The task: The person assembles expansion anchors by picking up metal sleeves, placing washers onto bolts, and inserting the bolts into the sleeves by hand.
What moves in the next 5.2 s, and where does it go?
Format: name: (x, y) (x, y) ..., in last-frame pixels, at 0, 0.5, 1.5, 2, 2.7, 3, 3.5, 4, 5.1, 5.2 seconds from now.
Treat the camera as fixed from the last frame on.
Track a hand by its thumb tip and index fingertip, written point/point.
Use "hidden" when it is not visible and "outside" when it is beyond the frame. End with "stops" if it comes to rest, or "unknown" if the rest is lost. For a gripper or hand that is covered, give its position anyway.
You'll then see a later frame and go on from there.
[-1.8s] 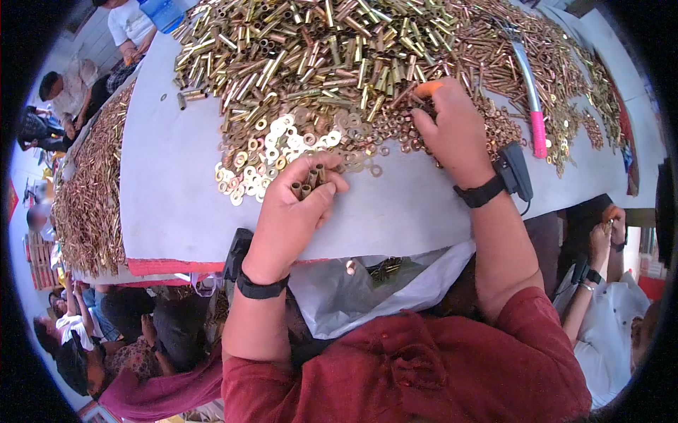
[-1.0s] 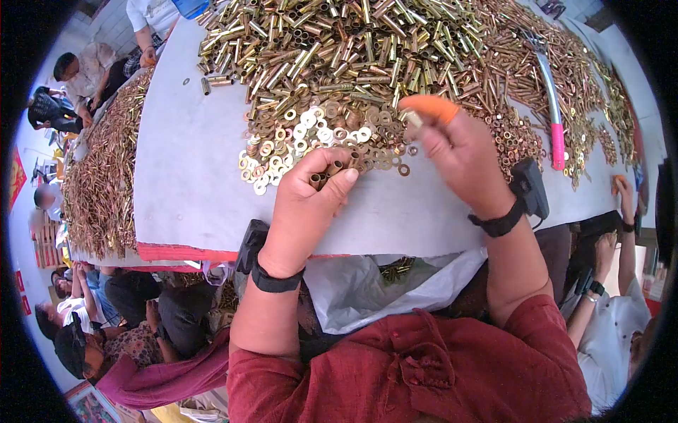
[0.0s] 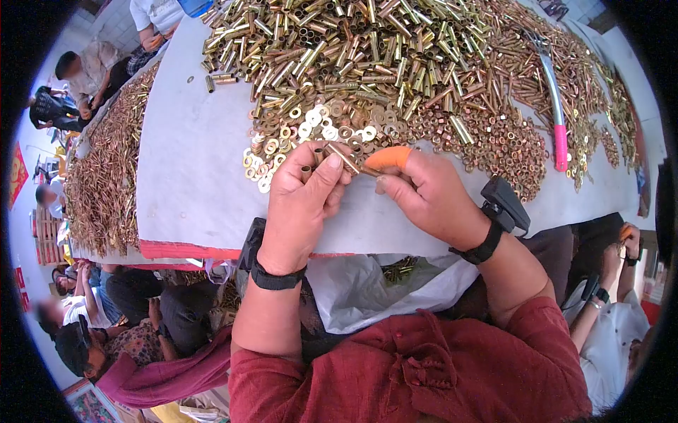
bunch of brass-colored metal sleeves: (315, 164) (328, 171) (356, 185) (355, 185) (357, 184) (340, 174) (347, 177) (357, 185) (355, 177) (360, 178)
copper-colored anchor bolt: (370, 171) (371, 179) (383, 174) (381, 175) (384, 175) (367, 166) (372, 169) (383, 180) (380, 168) (387, 171)
flat metal washer: hidden hidden (400, 173) (389, 174) (387, 175) (369, 165) (374, 168) (383, 179) (380, 168) (387, 171)
small hex nut: hidden hidden hidden hidden hidden hidden (413, 158) (391, 179) (386, 167) (392, 169)
left hand: (336, 155)/(347, 153) (350, 161)/(355, 158) (376, 187)/(370, 174) (378, 189)/(373, 179) (378, 187)/(372, 179) (366, 175)/(361, 172) (372, 180)/(364, 175) (378, 193)/(373, 185) (378, 178)/(373, 174) (381, 182)/(378, 180)
right hand: (384, 181)/(375, 163) (373, 191)/(367, 147) (405, 174)/(406, 161) (393, 171)/(385, 160) (394, 178)/(388, 160) (445, 148)/(440, 127) (417, 166)/(418, 152) (399, 182)/(391, 165) (407, 159)/(393, 157) (404, 160)/(391, 159)

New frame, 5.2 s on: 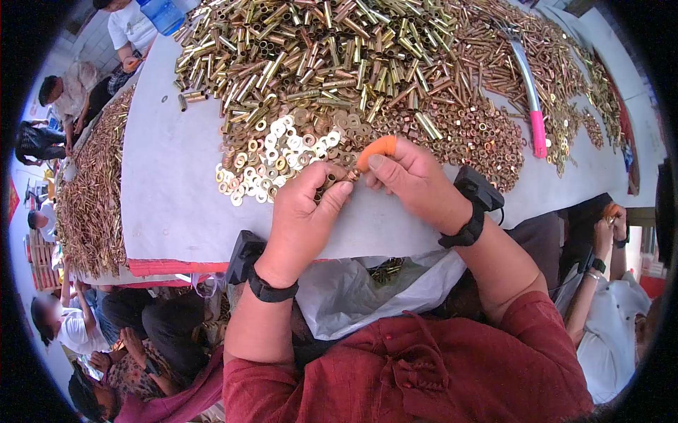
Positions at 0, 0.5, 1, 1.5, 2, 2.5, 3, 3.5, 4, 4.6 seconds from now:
bunch of brass-colored metal sleeves: (325, 185) (335, 197) (301, 174) (271, 173) (276, 172) (304, 199) (300, 186) (323, 194) (311, 190) (309, 189)
copper-colored anchor bolt: hidden hidden (377, 116) (329, 172) (331, 176) (322, 189) (319, 168) (349, 181) (335, 174) (334, 173)
flat metal washer: hidden (370, 163) (370, 163) hidden hidden hidden (357, 176) (348, 182) (336, 173) (335, 172)
left hand: (346, 187)/(344, 185) (358, 210)/(366, 196) (319, 170)/(321, 157) (285, 158)/(293, 154) (292, 160)/(299, 156) (304, 165)/(310, 171) (320, 176)/(319, 179) (343, 196)/(334, 189) (333, 186)/(327, 187) (331, 186)/(325, 188)
right hand: (367, 163)/(355, 163) (418, 109)/(406, 88) (387, 124)/(385, 111) (345, 181)/(340, 171) (344, 184)/(338, 173) (357, 173)/(348, 132) (366, 190)/(369, 172) (354, 190)/(348, 170) (399, 162)/(395, 143) (385, 172)/(381, 154)

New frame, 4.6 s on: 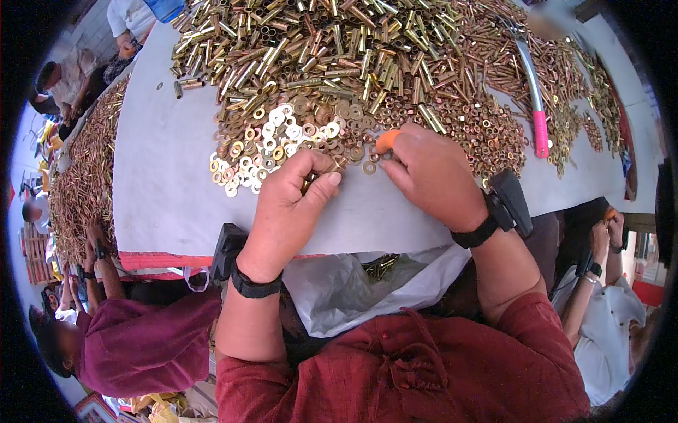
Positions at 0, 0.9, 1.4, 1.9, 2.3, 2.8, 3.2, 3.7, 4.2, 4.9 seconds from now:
bunch of brass-colored metal sleeves: (311, 180) hidden hidden hidden hidden hidden hidden (331, 390) (329, 383) (326, 373)
copper-colored anchor bolt: (338, 164) (354, 172) (365, 198) (369, 310) (360, 367) (363, 382) (331, 376) (348, 379) (364, 383) hidden
flat metal washer: (339, 163) (355, 174) (367, 202) (369, 314) (362, 371) (366, 384) (333, 380) (350, 385) (366, 385) hidden
small hex nut: (379, 157) (366, 168) (379, 192) (379, 307) (371, 365) (372, 383) (335, 373) (350, 378) (369, 386) hidden
left hand: (335, 178)/(328, 180) (349, 188)/(336, 181) (354, 213)/(347, 201) (370, 324)/(366, 311) (356, 374)/(349, 367) (361, 388)/(356, 381) (340, 384)/(341, 372) (349, 387)/(351, 377) (365, 386)/(363, 384) (285, 372)/(318, 344)
right hand: (390, 165)/(386, 147) (375, 178)/(367, 158) (385, 202)/(377, 187) (387, 314)/(391, 305) (372, 368)/(368, 360) (370, 390)/(366, 378) (375, 393)/(370, 381) (372, 393)/(361, 379) (371, 389)/(366, 380) (370, 389)/(366, 382)

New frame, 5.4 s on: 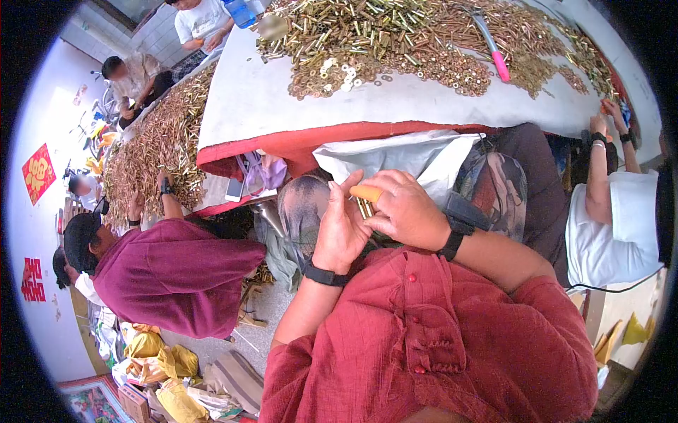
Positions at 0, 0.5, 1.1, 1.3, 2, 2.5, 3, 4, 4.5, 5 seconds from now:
bunch of brass-colored metal sleeves: (364, 207) (366, 215) (381, 229) (386, 233) (365, 199) (337, 67) (360, 58) (358, 60) (354, 59) hidden
brass-colored metal sleeve: hidden hidden hidden hidden hidden (411, 53) (402, 52) (363, 57) (360, 54) hidden
copper-colored anchor bolt: hidden hidden hidden hidden hidden hidden hidden hidden (397, 47) (370, 58)
left hand: (328, 183)/(363, 173) (369, 211)/(373, 184) (376, 217)/(384, 212) (381, 222)/(389, 214) (363, 195)/(369, 191) (335, 64)/(340, 62) (358, 55)/(364, 53) (358, 58)/(363, 56) (358, 58)/(361, 53) (361, 72)/(362, 60)
right hand: (372, 223)/(359, 189) (373, 228)/(360, 197) (383, 241)/(370, 214) (386, 246)/(374, 222) (380, 212)/(369, 183) (422, 71)/(422, 62) (408, 59)/(407, 51) (425, 45)/(425, 39) (400, 50)/(400, 46) (384, 58)/(380, 51)

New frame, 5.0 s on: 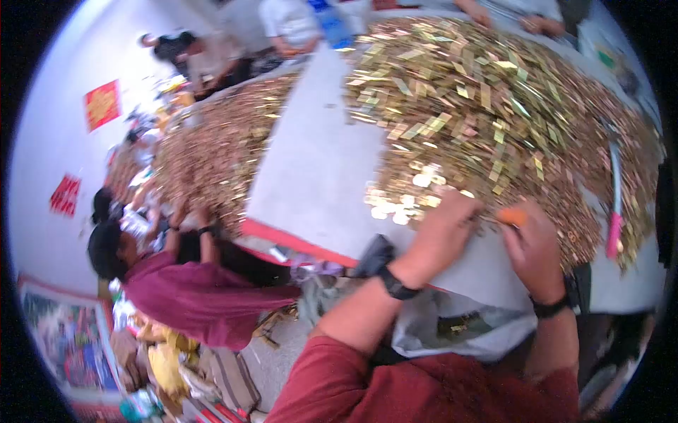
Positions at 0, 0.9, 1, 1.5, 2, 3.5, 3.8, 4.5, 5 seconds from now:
bunch of brass-colored metal sleeves: hidden hidden hidden (465, 212) hidden (467, 227) (470, 230) (465, 221) (461, 218)
flat metal washer: hidden hidden hidden hidden hidden (494, 229) (488, 229) (483, 220) (480, 218)
left hand: (469, 220)/(477, 204) (463, 225)/(473, 216) (464, 228)/(472, 221) (474, 218)/(479, 204) (469, 217)/(471, 210) (476, 235)/(475, 227) (476, 238)/(480, 227) (478, 230)/(477, 223) (473, 226)/(471, 221)
right hand: (505, 228)/(506, 217) (506, 232)/(503, 221) (503, 234)/(500, 220) (481, 249)/(485, 199) (473, 247)/(481, 204) (500, 229)/(497, 217) (495, 227)/(488, 217) (510, 211)/(506, 198) (498, 233)/(504, 225)

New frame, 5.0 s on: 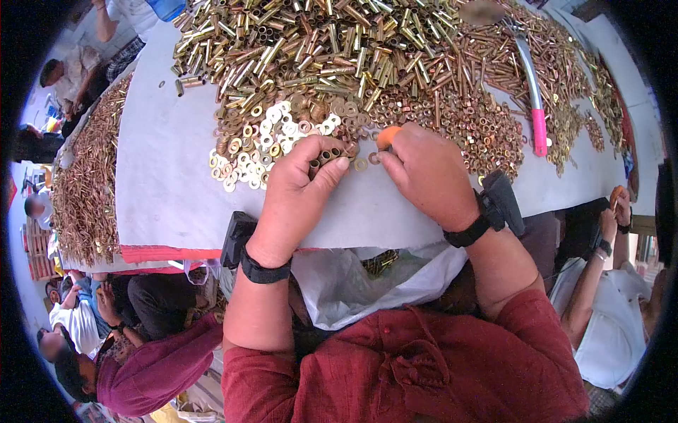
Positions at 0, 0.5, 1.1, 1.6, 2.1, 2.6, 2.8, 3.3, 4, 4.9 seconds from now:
bunch of brass-colored metal sleeves: (325, 158) (341, 162) (342, 173) (342, 173) (338, 166) (330, 160) (330, 158) (353, 182) (331, 158) (317, 156)
copper-colored anchor bolt: (350, 150) (361, 157) (364, 168) (360, 167) (359, 154) (355, 152) (354, 151) (383, 231) hidden hidden
flat metal washer: (352, 150) (362, 157) hidden hidden (359, 153) (356, 152) (355, 150) (397, 232) hidden hidden
small hex nut: (381, 150) (366, 154) hidden hidden (363, 147) (358, 150) (356, 149) (402, 232) hidden hidden
copper-colored anchor bolt: hidden hidden hidden hidden hidden hidden hidden hidden (406, 114) (363, 160)
left hand: (346, 163)/(341, 157) (349, 171)/(346, 162) (357, 181)/(354, 166) (360, 181)/(354, 166) (356, 174)/(352, 165) (350, 166)/(349, 161) (349, 165)/(347, 161) (372, 191)/(374, 183) (348, 165)/(353, 154) (345, 161)/(353, 146)
right hand: (386, 160)/(391, 148) (373, 155)/(365, 145) (375, 173)/(372, 154) (371, 165)/(377, 151) (370, 151)/(369, 152) (378, 148)/(366, 150) (377, 146)/(364, 147) (436, 120)/(438, 99) (411, 112)/(403, 106) (383, 165)/(371, 144)

